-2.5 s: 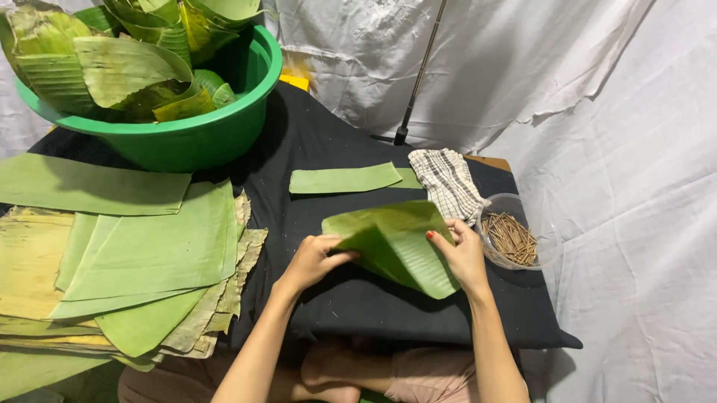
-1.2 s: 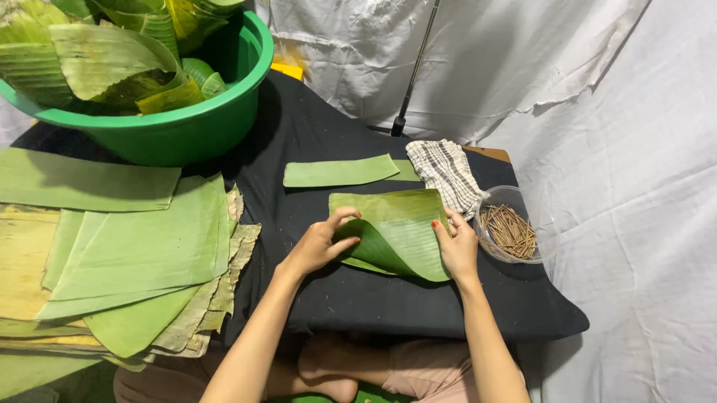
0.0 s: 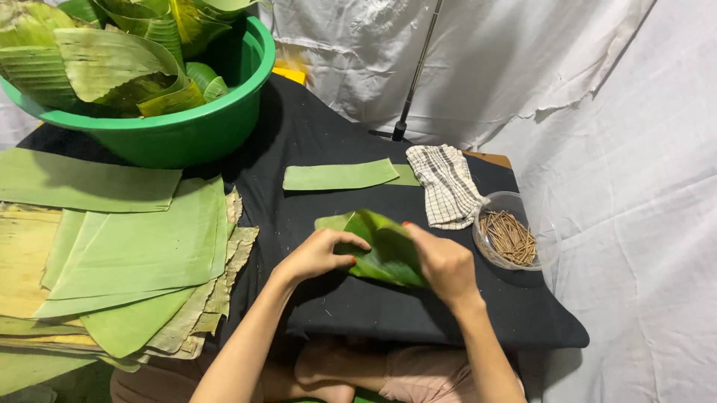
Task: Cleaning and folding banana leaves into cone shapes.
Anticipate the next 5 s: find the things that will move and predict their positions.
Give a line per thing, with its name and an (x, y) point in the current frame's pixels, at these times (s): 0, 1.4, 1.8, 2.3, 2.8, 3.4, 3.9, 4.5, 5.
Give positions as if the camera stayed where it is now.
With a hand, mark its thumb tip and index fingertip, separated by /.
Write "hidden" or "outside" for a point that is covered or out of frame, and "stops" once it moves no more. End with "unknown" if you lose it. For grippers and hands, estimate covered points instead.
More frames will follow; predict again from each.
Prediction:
banana leaf cone: (383, 246) (373, 214) (375, 216) (375, 225) (382, 220) (369, 218) (363, 218) (355, 217) (355, 219)
left hand: (350, 265)/(365, 250) (354, 230)/(354, 191) (364, 222)/(364, 224) (368, 222)/(372, 219) (340, 244)/(360, 209) (379, 238)/(368, 231) (368, 227)/(358, 217) (380, 239)/(367, 223) (380, 239)/(370, 220)
right hand: (421, 236)/(407, 226) (375, 247)/(381, 203) (380, 242)/(388, 202) (366, 256)/(380, 205) (400, 231)/(399, 214) (381, 216)/(397, 213) (385, 261)/(399, 228) (379, 244)/(387, 221) (377, 253)/(380, 202)

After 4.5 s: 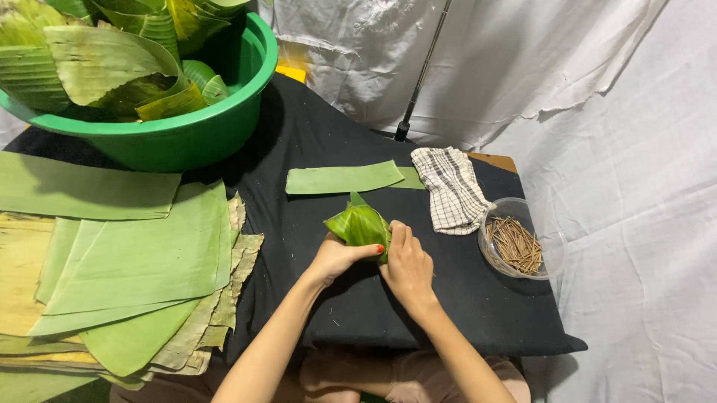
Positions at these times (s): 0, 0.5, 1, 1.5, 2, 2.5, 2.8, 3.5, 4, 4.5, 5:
banana leaf cone: (362, 226) (361, 228) (367, 234) (371, 229) (365, 229) (361, 223) (367, 225) (491, 207) (482, 201) stops
left hand: (388, 250)/(374, 232) (388, 251)/(377, 229) (386, 247)/(377, 233) (381, 244)/(376, 230) (384, 244)/(373, 228) (380, 238)/(366, 220) (385, 240)/(374, 223) (510, 223)/(495, 208) (493, 211)/(481, 199) stops
right hand: (385, 253)/(394, 230) (384, 263)/(388, 211) (378, 284)/(382, 239) (405, 264)/(410, 237) (391, 271)/(390, 228) (410, 245)/(410, 233) (418, 247)/(418, 236) (540, 244)/(539, 233) (530, 241)/(525, 239) (537, 237)/(532, 236) (550, 232)/(540, 224)

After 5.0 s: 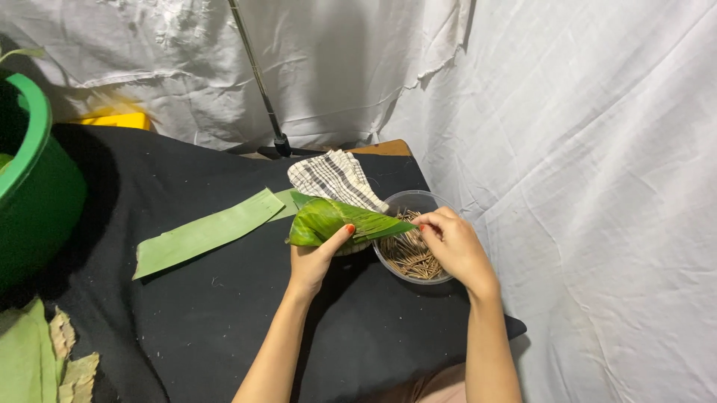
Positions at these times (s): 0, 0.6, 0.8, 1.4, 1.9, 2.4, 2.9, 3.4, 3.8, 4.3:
banana leaf cone: (338, 221) (209, 288) (188, 305) (187, 301) (193, 300) (191, 304) (181, 308) stops
small wooden pin: (416, 227) (281, 280) (229, 305) (220, 307) (214, 311) (234, 300) (230, 304) stops
left hand: (354, 232)/(342, 216) (237, 302)/(223, 284) (218, 319)/(206, 304) (210, 315)/(206, 301) (218, 313)/(215, 299) (212, 320)/(209, 310) (208, 319)/(204, 318) (208, 319)/(203, 315) (211, 321)/(207, 312) (211, 324)/(204, 312)
right hand: (425, 233)/(415, 225) (293, 286)/(283, 279) (238, 306)/(229, 300) (232, 307)/(224, 304) (225, 312)/(218, 313) (243, 298)/(238, 295) (235, 302)/(232, 301) (232, 305)/(231, 299) (234, 307)/(236, 302) (234, 308)/(233, 305)

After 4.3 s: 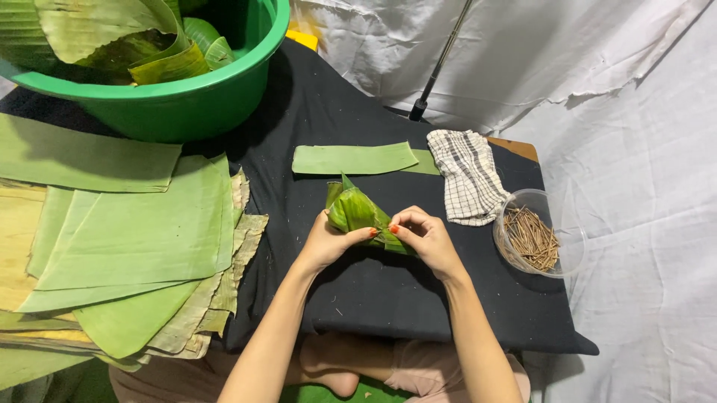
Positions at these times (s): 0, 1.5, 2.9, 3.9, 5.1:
banana leaf cone: (358, 213) (354, 193) (360, 187) (371, 210) (358, 200)
left hand: (378, 234)/(369, 223) (353, 203)/(319, 173) (337, 198)/(334, 192) (324, 197)/(346, 198) (345, 215)/(348, 206)
right hand: (390, 230)/(388, 228) (380, 241)/(399, 196) (430, 209)/(410, 193) (447, 199)/(435, 209) (412, 212)/(412, 198)

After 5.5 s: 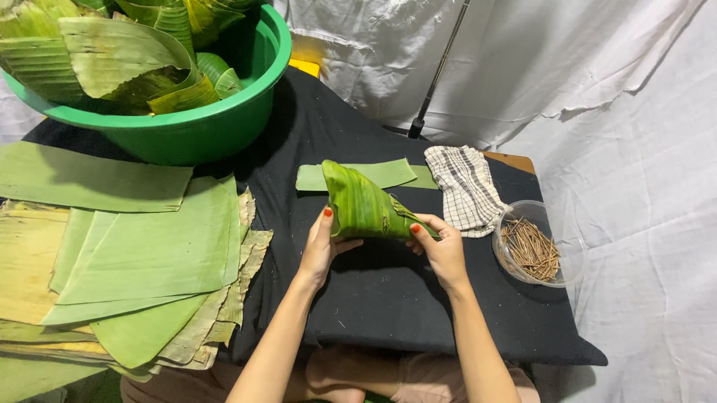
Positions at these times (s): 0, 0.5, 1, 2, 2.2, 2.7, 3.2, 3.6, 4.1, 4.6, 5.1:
banana leaf cone: (365, 207) (367, 211) (365, 202) (367, 211) (366, 209) (382, 206) stops
left hand: (327, 207)/(339, 197) (350, 252)/(318, 178) (358, 225)/(307, 183) (361, 229)/(345, 196) (368, 235)/(345, 196) (377, 248)/(363, 203) (378, 241)/(371, 212) (376, 246)/(362, 221) (376, 242)/(361, 208) stops
right hand: (409, 223)/(406, 215) (418, 218)/(410, 232) (387, 242)/(388, 222) (388, 239)/(376, 256) (376, 253)/(381, 220) (381, 250)/(384, 222) (390, 238)/(376, 228) (391, 235)/(387, 215) (386, 239)/(379, 230) (385, 236)/(387, 220) (385, 238)/(387, 219)

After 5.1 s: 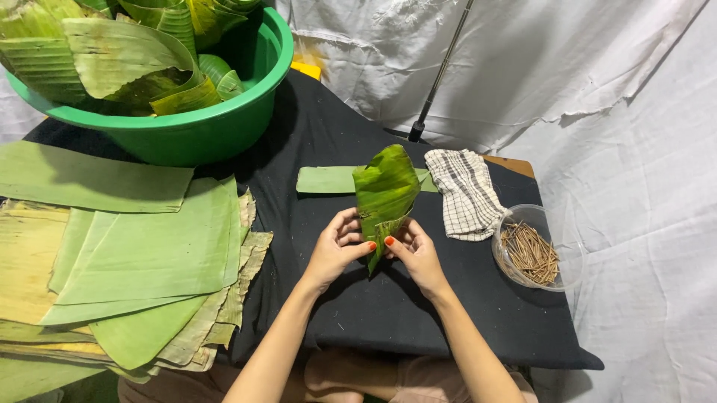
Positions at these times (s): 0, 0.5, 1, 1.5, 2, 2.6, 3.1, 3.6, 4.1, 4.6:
banana leaf cone: (384, 201) (376, 182) (260, 86) outside outside (130, 27) (171, 64) stops
flat light green banana leaf: (137, 331) (137, 331) (137, 331) (137, 331) (137, 331) (137, 331) (137, 331) (137, 331) (51, 293) outside
left hand: (377, 247)/(363, 209) (368, 229)/(352, 193) (268, 155)/(235, 114) (110, 68)/outside (90, 53)/outside (142, 76)/(125, 56) (129, 132)/(103, 95) (89, 263)/(65, 244) (49, 260)/(61, 253) outside
right hand: (384, 238)/(386, 219) (376, 219)/(378, 206) (278, 143)/(277, 122) (137, 53)/(127, 21) (125, 39)/outside (149, 72)/(147, 9) (183, 108)/(172, 54) (210, 243)/(213, 216) (204, 245)/(207, 219) (202, 244)/(205, 219)

